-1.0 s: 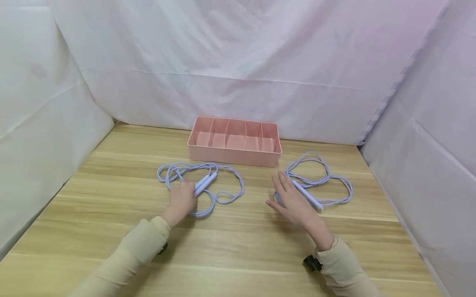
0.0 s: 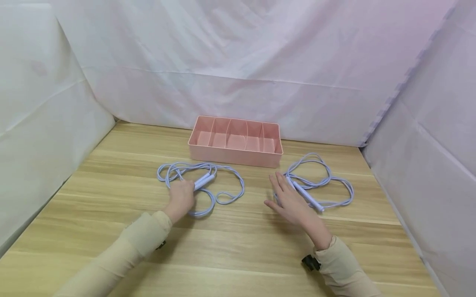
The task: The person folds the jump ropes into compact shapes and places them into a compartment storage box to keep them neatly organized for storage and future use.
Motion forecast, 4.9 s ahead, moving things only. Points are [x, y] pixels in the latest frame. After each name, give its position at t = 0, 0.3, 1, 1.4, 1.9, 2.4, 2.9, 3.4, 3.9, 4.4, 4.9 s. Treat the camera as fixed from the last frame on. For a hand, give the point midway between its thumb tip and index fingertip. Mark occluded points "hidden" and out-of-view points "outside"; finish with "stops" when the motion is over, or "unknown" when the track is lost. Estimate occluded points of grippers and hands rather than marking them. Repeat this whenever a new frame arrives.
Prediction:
light blue jump rope: [202, 181] [202, 181] [206, 174] [216, 175] [209, 171] [208, 170] [191, 149] [173, 135] [175, 134] [199, 176] [214, 185]
left hand: [188, 196] [185, 194] [201, 192] [212, 195] [208, 192] [206, 191] [193, 168] [180, 151] [182, 149] [193, 185] [199, 188]

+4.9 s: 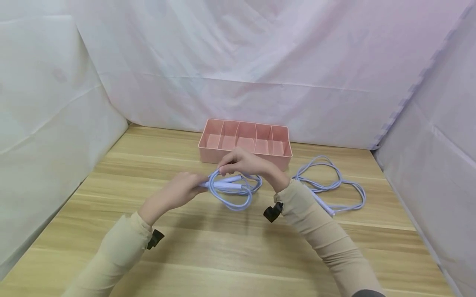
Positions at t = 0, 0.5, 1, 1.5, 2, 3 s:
light blue jump rope: [223, 186] [220, 175] [212, 174] [215, 179] [199, 154] [199, 157]
left hand: [209, 190] [210, 179] [205, 179] [209, 183] [195, 162] [183, 169]
right hand: [219, 173] [218, 174] [218, 180] [222, 183] [227, 170] [229, 169]

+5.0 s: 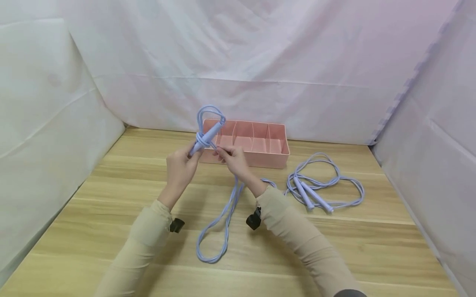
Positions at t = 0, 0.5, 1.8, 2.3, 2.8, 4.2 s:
light blue jump rope: [205, 139] [200, 141] [202, 148] [209, 175] [213, 192] [202, 160]
left hand: [200, 146] [195, 151] [187, 160] [191, 182] [197, 188] [195, 166]
right hand: [215, 149] [215, 153] [206, 161] [212, 176] [214, 181] [213, 170]

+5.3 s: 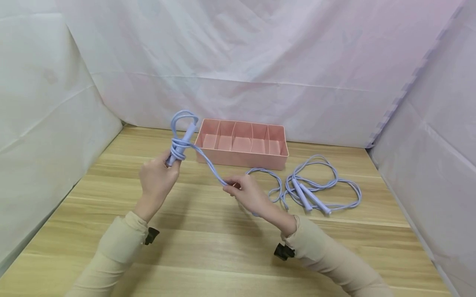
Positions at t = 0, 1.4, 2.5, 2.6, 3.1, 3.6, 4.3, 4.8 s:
light blue jump rope: [181, 147] [230, 204] [219, 167] [216, 165] [202, 150] [197, 142] [218, 171] [225, 183]
left hand: [174, 161] [214, 206] [213, 180] [211, 178] [199, 163] [189, 158] [206, 182] [213, 194]
right hand: [221, 185] [229, 164] [226, 169] [225, 171] [225, 172] [219, 173] [222, 165] [224, 161]

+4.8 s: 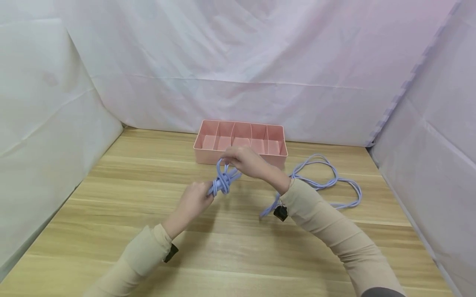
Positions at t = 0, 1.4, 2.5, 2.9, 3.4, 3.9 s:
light blue jump rope: [223, 182] [226, 165] [187, 146] [202, 160] [217, 173] [227, 185]
left hand: [211, 194] [219, 179] [184, 158] [195, 172] [206, 186] [214, 195]
right hand: [221, 161] [226, 164] [228, 180] [227, 180] [229, 175] [231, 172]

